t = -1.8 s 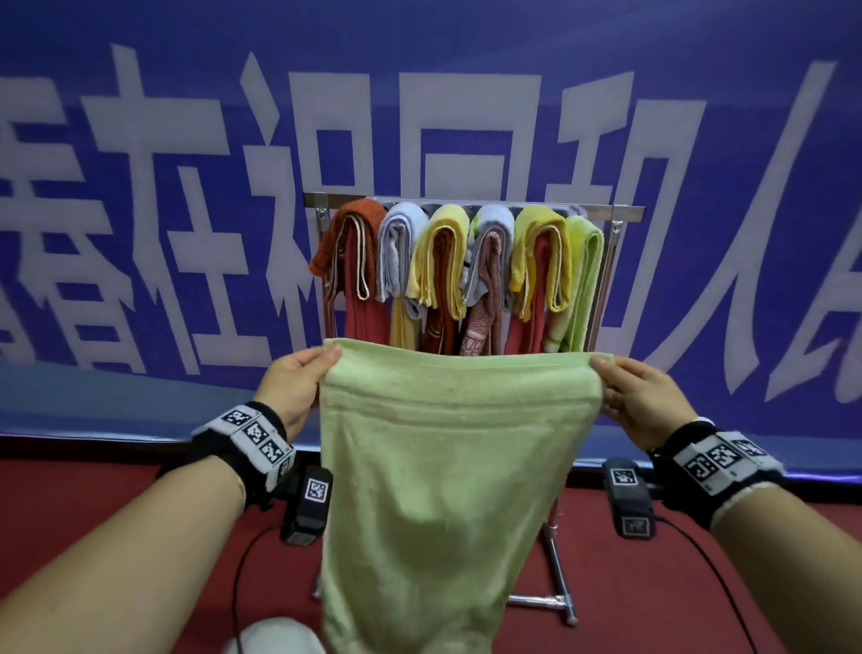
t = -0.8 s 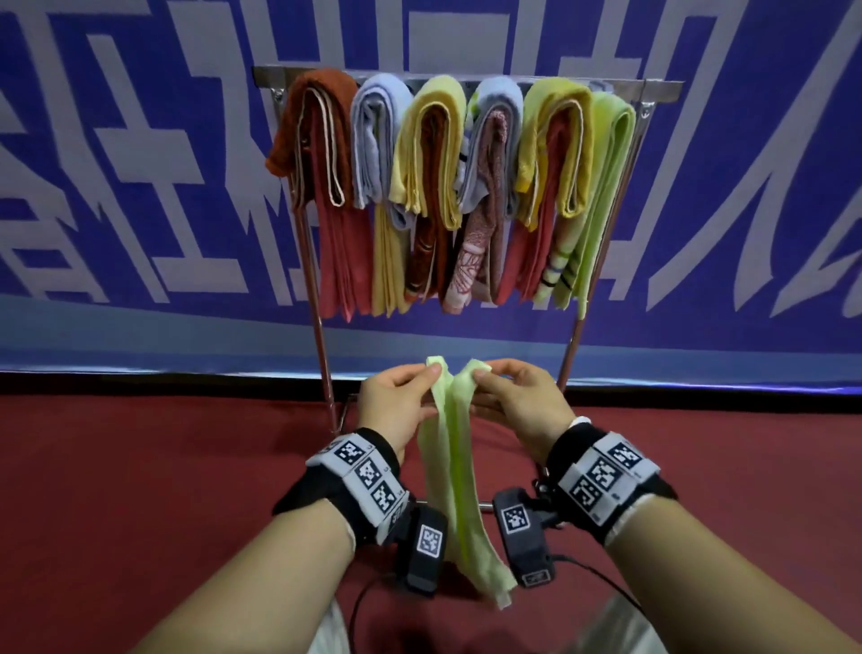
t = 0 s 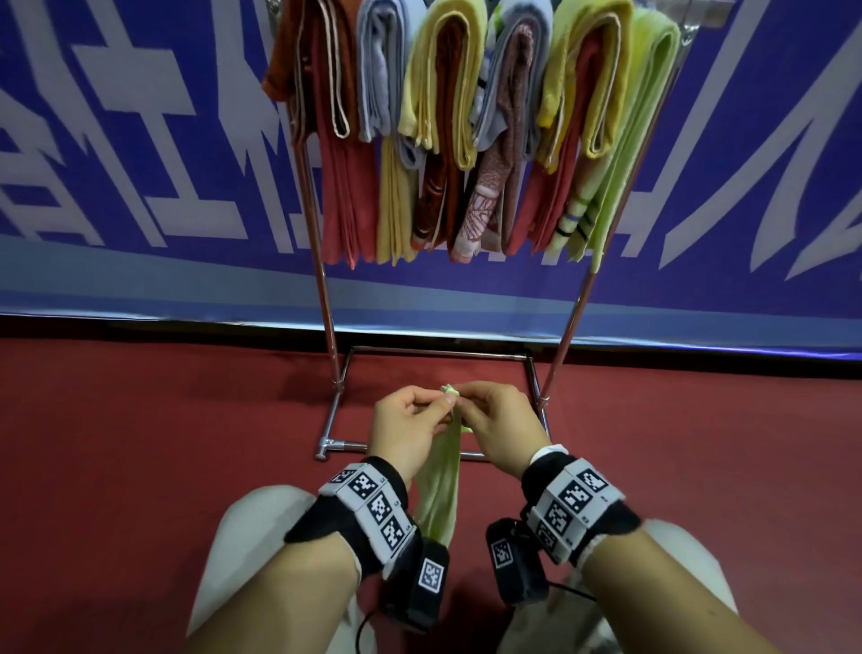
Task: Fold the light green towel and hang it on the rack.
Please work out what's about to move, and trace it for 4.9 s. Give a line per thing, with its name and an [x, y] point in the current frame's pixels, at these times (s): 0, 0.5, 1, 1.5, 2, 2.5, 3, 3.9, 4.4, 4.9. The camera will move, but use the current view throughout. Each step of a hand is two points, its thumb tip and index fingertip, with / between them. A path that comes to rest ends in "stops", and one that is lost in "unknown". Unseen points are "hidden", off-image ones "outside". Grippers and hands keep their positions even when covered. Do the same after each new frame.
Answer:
light green towel: [439, 488] [440, 501] [462, 476] [480, 454] [473, 386] [463, 413] [456, 458] [443, 467] [456, 474] [471, 454]
left hand: [450, 398]/[448, 401] [438, 416]/[459, 396] [448, 428]/[441, 430] [427, 348]/[418, 340] [420, 231]/[418, 217] [412, 271]/[404, 284] [429, 324]/[419, 335] [461, 364]/[456, 378] [461, 369]/[475, 371] [446, 333]/[450, 325]
right hand: [451, 399]/[442, 394] [466, 416]/[457, 412] [500, 380]/[491, 383] [535, 325]/[530, 335] [586, 233]/[569, 245] [553, 282]/[547, 306] [505, 341]/[497, 348] [452, 372]/[443, 373] [473, 374]/[468, 370] [498, 321]/[491, 321]

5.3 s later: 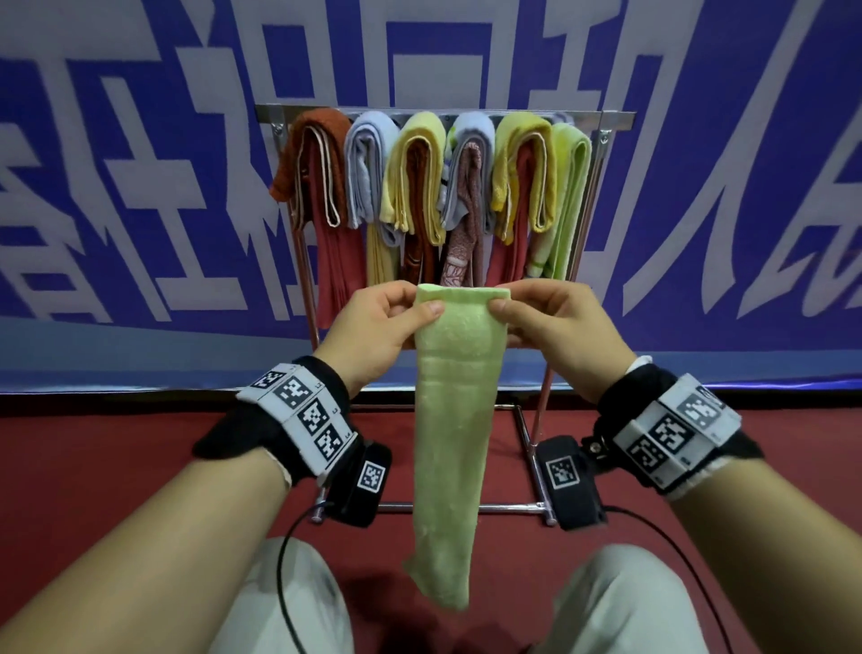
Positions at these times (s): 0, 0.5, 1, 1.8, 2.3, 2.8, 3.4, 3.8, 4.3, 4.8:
light green towel: [451, 445] [462, 469] [463, 445] [442, 485] [448, 438] [422, 502] [462, 449] [459, 440] [459, 442] [456, 434]
left hand: [438, 305]/[443, 308] [457, 351]/[470, 362] [463, 324]/[480, 335] [417, 402]/[421, 423] [445, 475]/[446, 463] [447, 411]/[452, 415] [432, 372]/[431, 374] [440, 363]/[434, 365] [438, 397]/[440, 387] [449, 430]/[438, 388]
right hand: [496, 303]/[484, 303] [493, 318]/[488, 313] [449, 446]/[443, 438] [448, 383]/[426, 393] [503, 337]/[456, 351] [433, 436]/[417, 442] [461, 367]/[465, 404] [468, 366]/[455, 391] [470, 363]/[453, 377] [500, 325]/[441, 359]

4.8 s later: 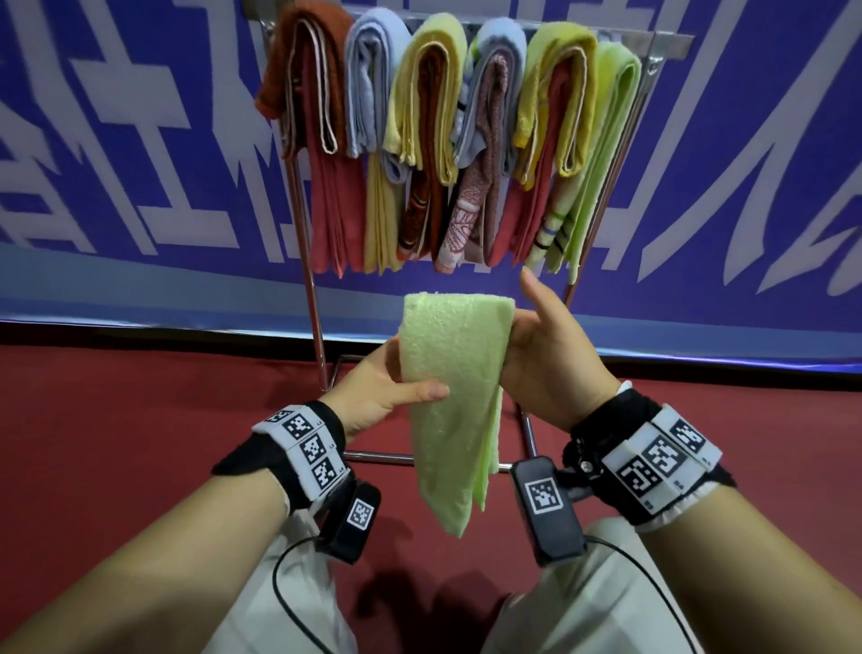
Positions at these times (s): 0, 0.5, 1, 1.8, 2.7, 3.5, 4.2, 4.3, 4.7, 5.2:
light green towel: [454, 398] [459, 369] [443, 405] [460, 345] [644, 210] [669, 69] [620, 55] [618, 48] [609, 44] [610, 75]
left hand: [446, 392]/[438, 346] [477, 411]/[474, 386] [437, 408]/[450, 379] [472, 280]/[487, 272] [682, 159]/[680, 160] outside/[669, 49] [592, 11]/[648, 27] [591, 6]/[651, 20] [596, 9]/[621, 49] [596, 25]/[604, 75]
right hand: [516, 277]/[443, 313] [555, 187]/[445, 245] [538, 260]/[473, 304] [561, 280]/[497, 333] [699, 133]/[644, 159] outside outside/[588, 39] outside/[583, 42] outside/[574, 49] [659, 17]/[611, 93]

